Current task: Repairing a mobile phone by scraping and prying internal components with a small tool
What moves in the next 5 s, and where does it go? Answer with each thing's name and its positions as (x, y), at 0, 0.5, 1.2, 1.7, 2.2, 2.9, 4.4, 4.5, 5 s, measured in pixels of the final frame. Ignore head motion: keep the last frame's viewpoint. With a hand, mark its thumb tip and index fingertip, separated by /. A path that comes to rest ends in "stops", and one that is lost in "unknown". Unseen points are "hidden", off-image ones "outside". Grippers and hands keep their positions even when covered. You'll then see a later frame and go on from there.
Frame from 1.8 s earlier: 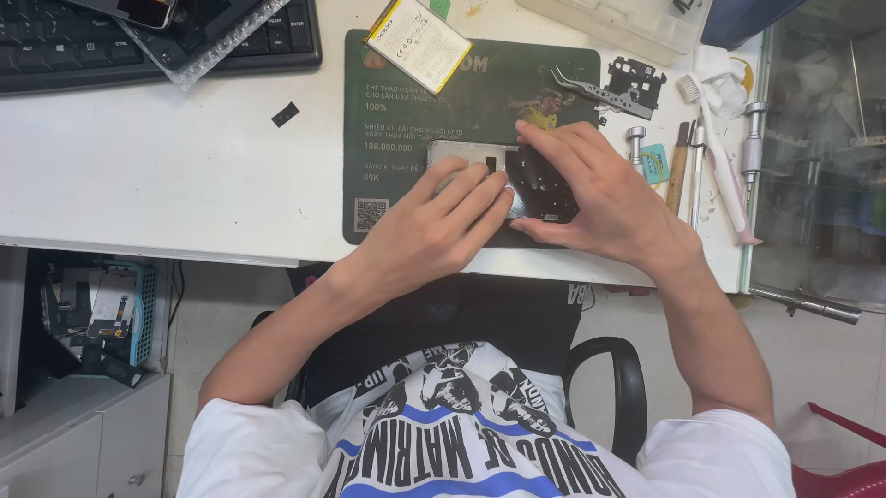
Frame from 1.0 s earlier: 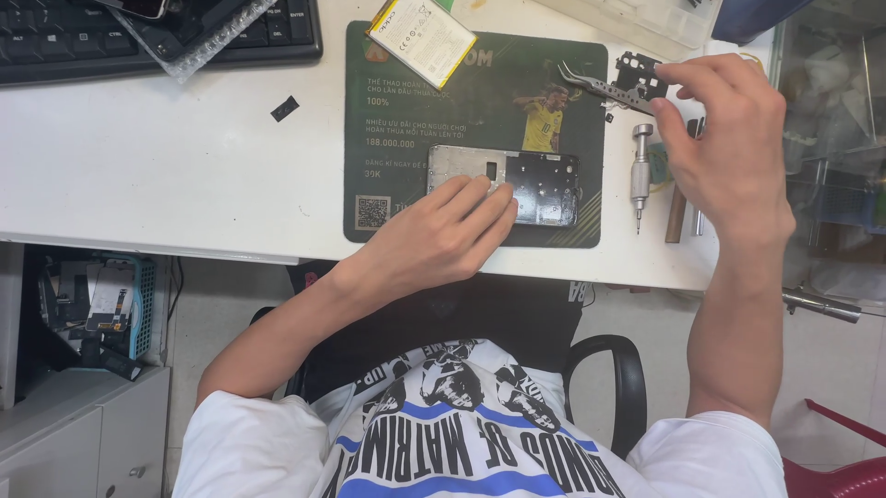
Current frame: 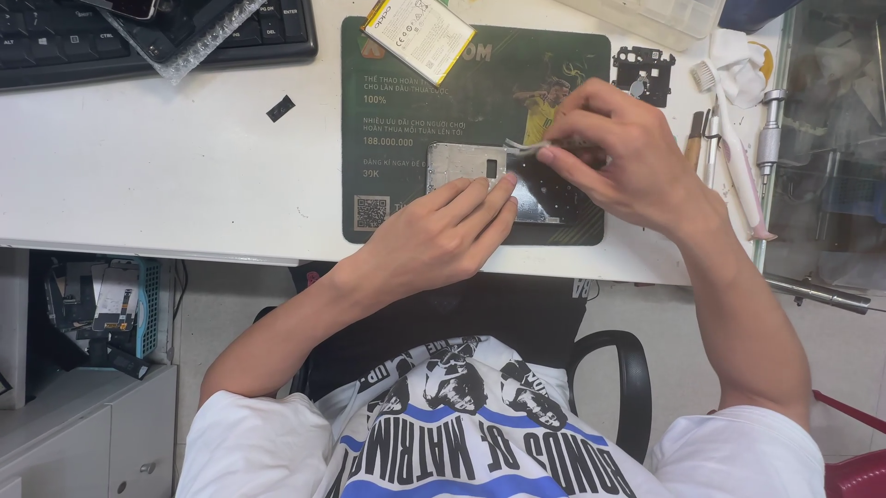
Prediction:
right hand: (541, 149)/(552, 146) (525, 144)/(518, 133) (521, 145)/(514, 136) (513, 143)/(510, 137) (517, 141)/(512, 139) (521, 146)/(517, 140) (514, 144)/(513, 140) (532, 146)/(531, 143) (531, 150)/(544, 140)

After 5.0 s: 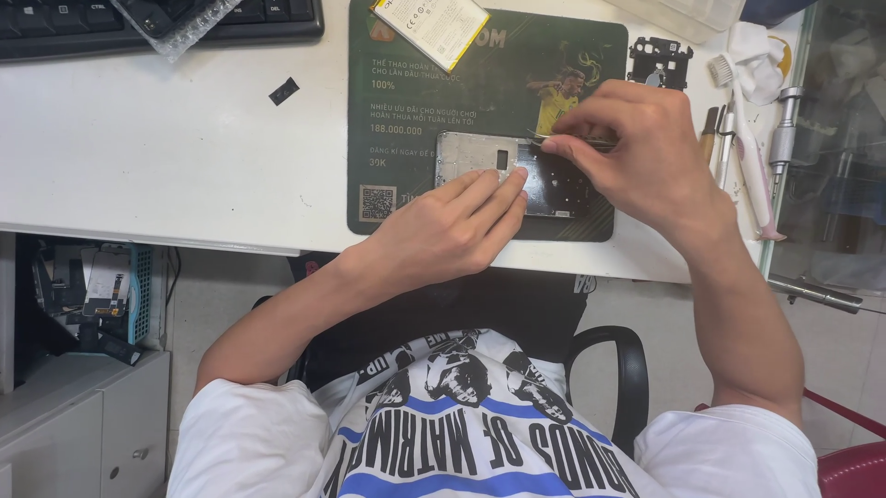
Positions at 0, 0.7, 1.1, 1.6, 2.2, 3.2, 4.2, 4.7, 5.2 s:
curved metal tweezers: (580, 140) (581, 141) (581, 142) (577, 144) (568, 143) (547, 141) (534, 139) (534, 139) (519, 137)
left hand: (506, 202)/(515, 195) (506, 200)/(513, 196) (503, 200)/(515, 195) (504, 200)/(512, 196) (502, 201)/(513, 196) (502, 202)/(514, 195) (504, 200)/(515, 192) (504, 201)/(514, 190) (501, 196)/(495, 208)
right hand: (543, 142)/(557, 132) (548, 139)/(559, 139) (550, 138)/(555, 137) (547, 138)/(555, 140) (540, 137)/(549, 142) (518, 138)/(526, 137) (506, 136)/(513, 138) (504, 134)/(516, 138) (489, 129)/(505, 138)

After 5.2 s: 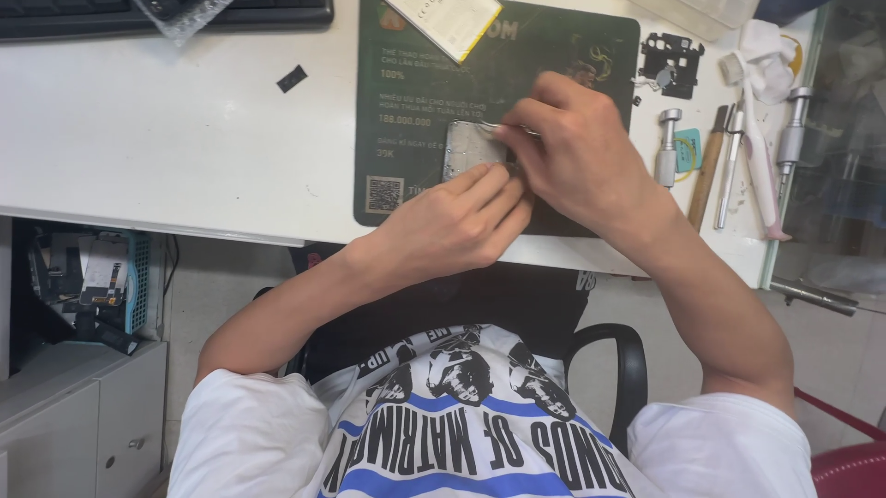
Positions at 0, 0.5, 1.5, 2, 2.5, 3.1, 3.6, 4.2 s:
curved metal tweezers: (529, 131) (541, 131) (533, 130) (529, 132) (526, 130) (541, 133) (505, 100) (510, 111)
left hand: (511, 190)/(504, 202) (510, 194)/(523, 186) (511, 187)/(504, 199) (509, 189)/(505, 199) (512, 191)/(505, 204) (511, 191)/(519, 185) (510, 189)/(512, 194) (511, 190)/(522, 186)
right hand: (499, 123)/(515, 132) (513, 127)/(521, 130) (505, 122)/(518, 132) (498, 123)/(510, 132) (493, 123)/(506, 129) (515, 127)/(518, 129) (450, 118)/(483, 115) (485, 109)/(502, 106)

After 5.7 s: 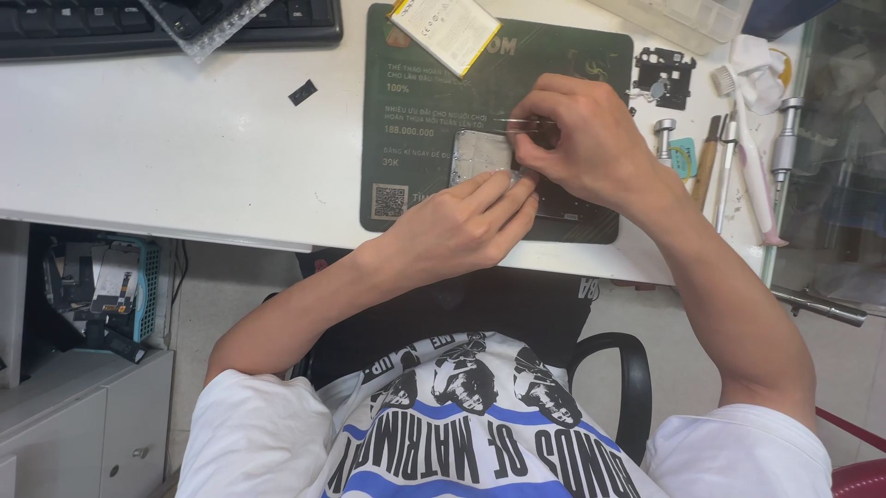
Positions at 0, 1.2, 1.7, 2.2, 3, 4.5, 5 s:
curved metal tweezers: (537, 126) (602, 146) (597, 147) (572, 154) (593, 156) (599, 152) (585, 150)
right hand: (523, 130)/(519, 133) (578, 147)/(576, 141) (571, 147)/(567, 141) (554, 146)/(550, 145) (574, 149)/(570, 146) (576, 145)/(572, 145) (559, 143)/(555, 143)

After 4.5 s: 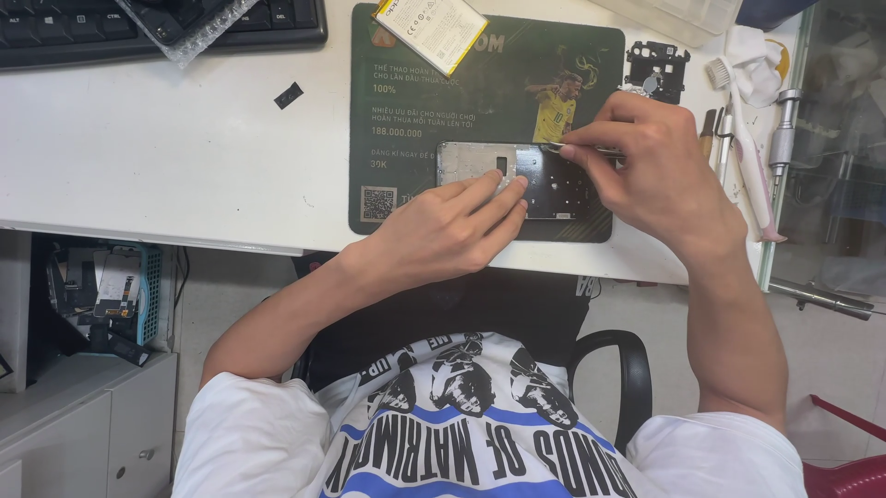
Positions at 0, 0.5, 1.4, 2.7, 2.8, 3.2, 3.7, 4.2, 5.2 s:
opened phone chassis: (512, 180) (512, 181) (512, 180) (516, 184) (514, 183) (517, 183) (511, 188) (510, 190) (502, 197)
curved metal tweezers: (590, 149) (576, 148) (578, 149) (735, 176) (735, 176) (727, 171) (747, 183) stops
silver craft knife: (723, 159) (723, 159) (723, 159) (723, 159) (723, 159) (723, 159) (709, 175) (817, 221) (643, 174)
wooden-handled blade tool: (706, 144) (706, 144) (706, 144) (706, 144) (706, 144) (706, 144) (692, 175) (710, 166) (710, 166)
pink and white toothbrush: (746, 148) (746, 148) (746, 148) (763, 135) stops
left hand: (501, 204)/(512, 206) (501, 204)/(512, 204) (500, 205)/(512, 206) (523, 229)/(511, 141) (519, 223)/(510, 153) (524, 216)/(507, 164) (520, 236)/(503, 174) (510, 230)/(525, 178) (506, 220)/(510, 192)
right hand: (567, 143)/(562, 143) (549, 141)/(545, 141) (556, 144)/(556, 143) (780, 185)/(778, 157) (760, 187)/(763, 164) (741, 169)/(737, 159) (708, 188)/(713, 177) (816, 227)/(825, 218) (641, 180)/(641, 179)

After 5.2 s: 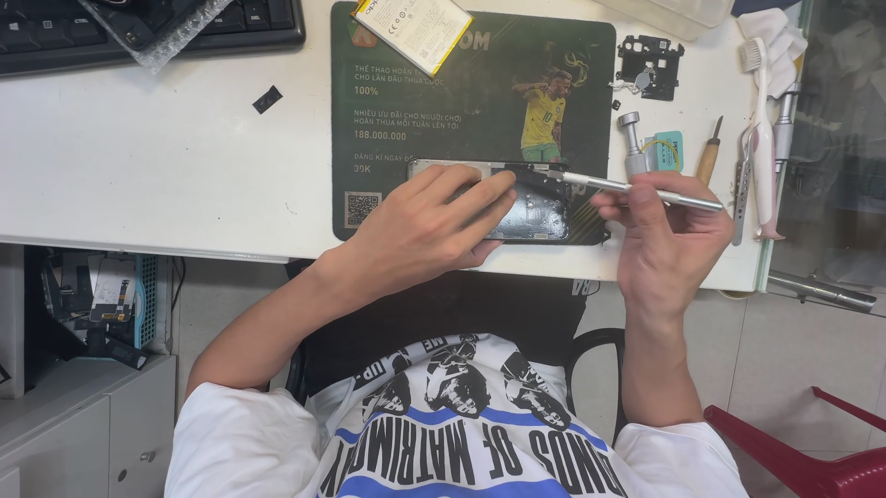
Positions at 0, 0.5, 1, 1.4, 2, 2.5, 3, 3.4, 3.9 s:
silver craft knife: (630, 190) (647, 192) (651, 197) (653, 196) (651, 199) (640, 202) stops
right hand: (637, 180)/(637, 179) (645, 177)/(654, 187) (654, 179)/(663, 198) (653, 178)/(662, 197) (651, 180)/(658, 198) (628, 185)/(634, 194) (647, 185)/(652, 203) (629, 185)/(636, 198) (638, 184)/(645, 197)

